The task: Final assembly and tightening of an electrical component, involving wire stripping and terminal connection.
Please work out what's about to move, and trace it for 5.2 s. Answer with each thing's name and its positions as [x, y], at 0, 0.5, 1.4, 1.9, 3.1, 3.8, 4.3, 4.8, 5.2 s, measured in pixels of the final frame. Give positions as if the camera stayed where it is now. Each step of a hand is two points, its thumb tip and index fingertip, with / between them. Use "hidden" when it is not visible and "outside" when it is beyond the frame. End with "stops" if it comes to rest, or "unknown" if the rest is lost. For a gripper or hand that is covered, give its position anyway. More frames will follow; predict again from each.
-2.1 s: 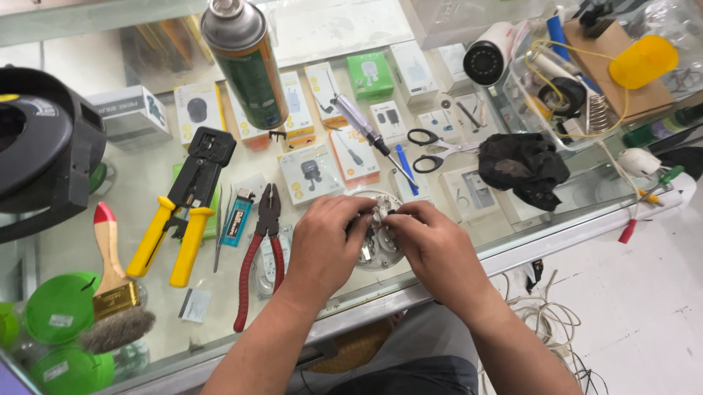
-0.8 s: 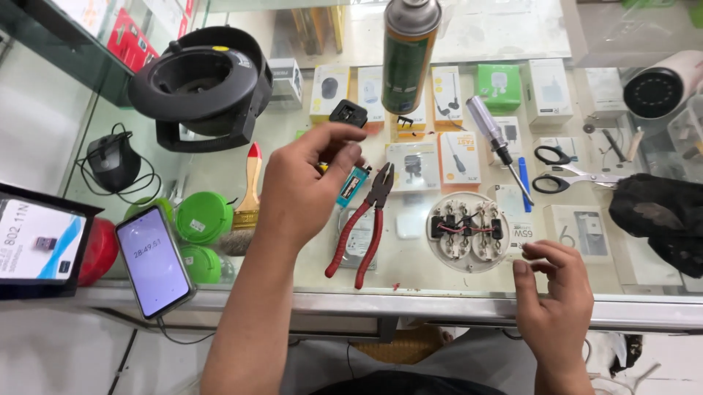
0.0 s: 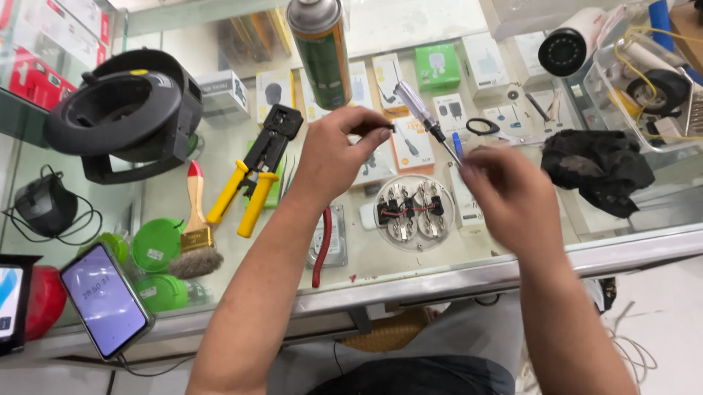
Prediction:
small black switch component: [391, 128] [382, 123] [392, 148] [385, 132] [389, 129] [377, 154] [392, 133] [390, 136] [380, 133]
left hand: [387, 133]/[387, 125] [385, 129]/[375, 124] [385, 151]/[388, 143] [379, 133]/[376, 115] [384, 139]/[380, 117] [374, 137]/[381, 167] [394, 140]/[388, 112] [356, 115]/[379, 151] [384, 131]/[386, 121]
right hand: [463, 169]/[468, 155] [384, 124]/[381, 115] [397, 146]/[394, 134] [391, 133]/[390, 127] [400, 124]/[394, 124] [388, 145]/[382, 148] [408, 126]/[395, 128] [404, 128]/[396, 130] [401, 128]/[393, 131]

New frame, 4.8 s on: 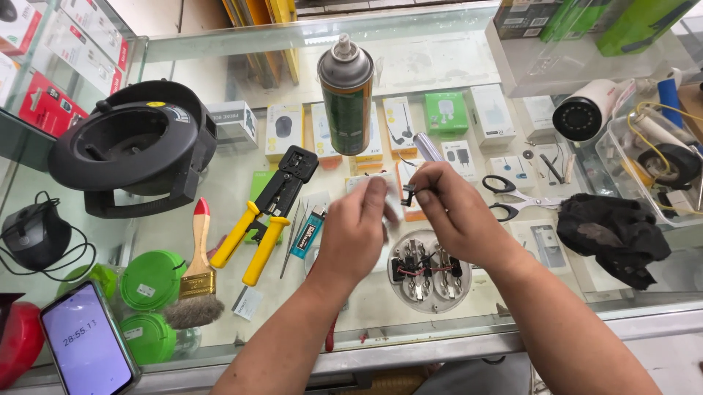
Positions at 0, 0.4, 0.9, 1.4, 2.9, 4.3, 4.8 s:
round white socket plate with wiring: [429, 271] [429, 271] [429, 271] [429, 271] [438, 301] hidden [413, 263]
small black switch component: [409, 195] [401, 193] [390, 187] [416, 216] [386, 280] hidden hidden
left hand: [379, 176]/[397, 210] [407, 195]/[410, 185] [383, 181]/[387, 177] [412, 223]/[417, 209] [381, 287]/[379, 275] unknown
right hand: [425, 189]/[416, 191] [421, 189]/[412, 190] [414, 196]/[420, 193] [477, 239]/[450, 218] [462, 316]/[472, 321] unknown

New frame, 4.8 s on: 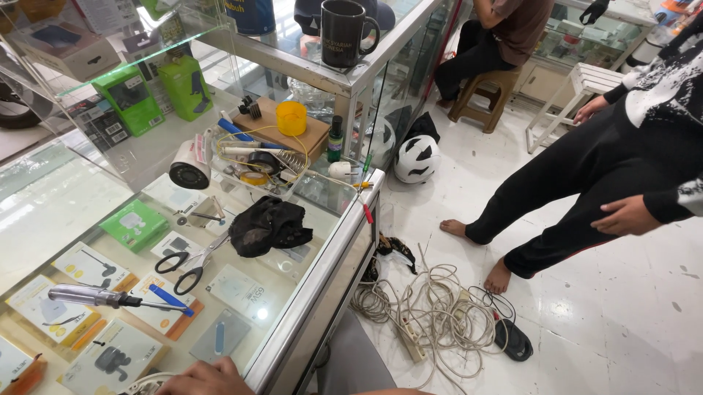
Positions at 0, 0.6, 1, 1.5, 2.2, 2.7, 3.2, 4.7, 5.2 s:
round white socket plate with wiring: [148, 387] outside outside outside outside outside outside stops

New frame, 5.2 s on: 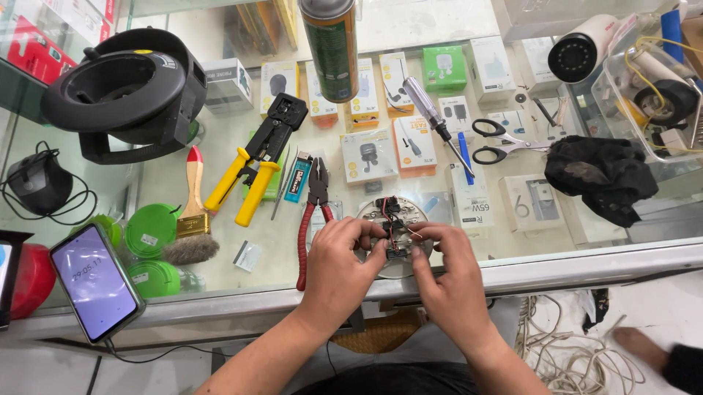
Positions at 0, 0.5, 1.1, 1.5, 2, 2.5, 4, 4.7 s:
round white socket plate with wiring: [393, 237] [388, 238] [386, 243] [388, 241] [391, 239] [391, 241] [383, 252] [379, 255]
small black switch component: [393, 226] [387, 228] [388, 234] [390, 234] [393, 233] [393, 234] [386, 243] [380, 247]
left hand: [382, 244]/[383, 239] [374, 247]/[377, 242] [375, 251]/[380, 241] [378, 249]/[382, 240] [385, 251]/[388, 241] [381, 250]/[385, 240] [363, 257]/[376, 249] [366, 267]/[364, 251]
right hand: [417, 250]/[415, 237] [402, 263]/[404, 243] [388, 269]/[395, 239] [391, 268]/[396, 242] [396, 267]/[402, 243] [404, 264]/[401, 242] [399, 268]/[399, 258] [393, 266]/[392, 261]

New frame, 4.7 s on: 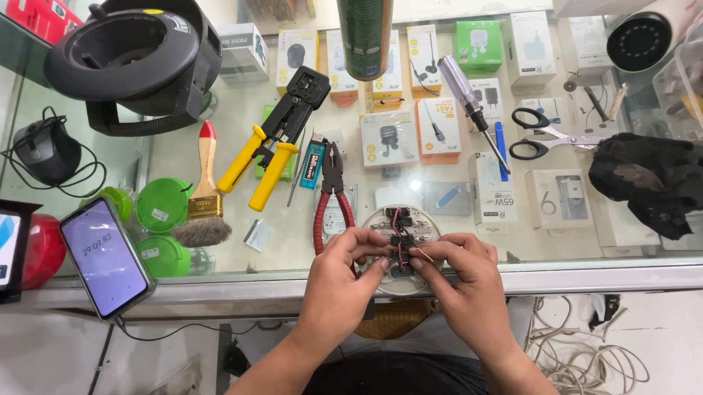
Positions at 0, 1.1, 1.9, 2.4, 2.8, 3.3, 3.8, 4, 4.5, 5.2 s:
round white socket plate with wiring: [401, 250] [403, 245] [432, 223] [438, 220] [443, 206] [440, 206] [442, 204] stops
small black switch component: [402, 241] [404, 237] [433, 214] [442, 210] [447, 196] [444, 196] [446, 195] stops
screwdriver with clear handle: [476, 115] [476, 115] [476, 115] [489, 116] [417, 162] [409, 246] [427, 238] [431, 232] [434, 226] [432, 221]
left hand: [386, 262]/[385, 245] [381, 253]/[382, 239] [403, 234]/[416, 223] [461, 100]/[473, 108] [409, 197]/[412, 142] [406, 273]/[411, 226] [428, 267]/[427, 224] [430, 262]/[425, 221] [419, 271]/[422, 219] [413, 267]/[422, 218]
right hand: [414, 263]/[414, 257] [413, 264]/[414, 251] [426, 256]/[445, 218] [431, 247]/[454, 219] [449, 234]/[458, 198] [450, 237]/[458, 201] [448, 239]/[458, 198] [448, 238]/[459, 198] [439, 238]/[455, 195] [435, 237]/[442, 204]

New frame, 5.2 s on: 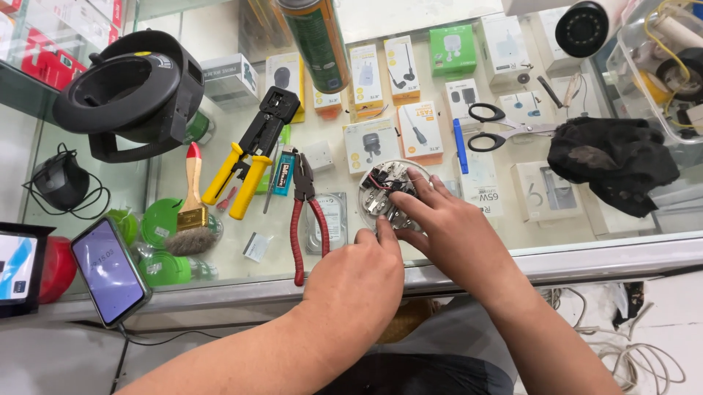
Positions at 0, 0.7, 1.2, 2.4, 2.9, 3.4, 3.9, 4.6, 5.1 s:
round white socket plate with wiring: [399, 199] [394, 198] [387, 201] [378, 202] [375, 217] [378, 219] [378, 219] [377, 215] [380, 210]
small black switch component: [402, 189] [394, 190] [389, 190] [378, 190] [377, 206] stops
screwdriver with clear handle: [388, 218] [382, 226] [338, 282] [329, 282] [309, 251] [326, 219] [331, 201] stops
left hand: [375, 263]/[381, 216] [369, 266]/[375, 219] [333, 304]/[341, 261] [330, 301]/[336, 267] [308, 264]/[305, 234] [313, 245]/[317, 215] [350, 230]/[357, 215] [368, 244]/[380, 213] [363, 239]/[375, 215]
right hand: [395, 233]/[397, 201] [395, 234]/[405, 204] [392, 236]/[408, 203] [400, 234]/[412, 184] [400, 248]/[415, 220] [446, 183]/[444, 178] [403, 145]/[402, 141] [393, 242]/[392, 214] [393, 230]/[389, 207]

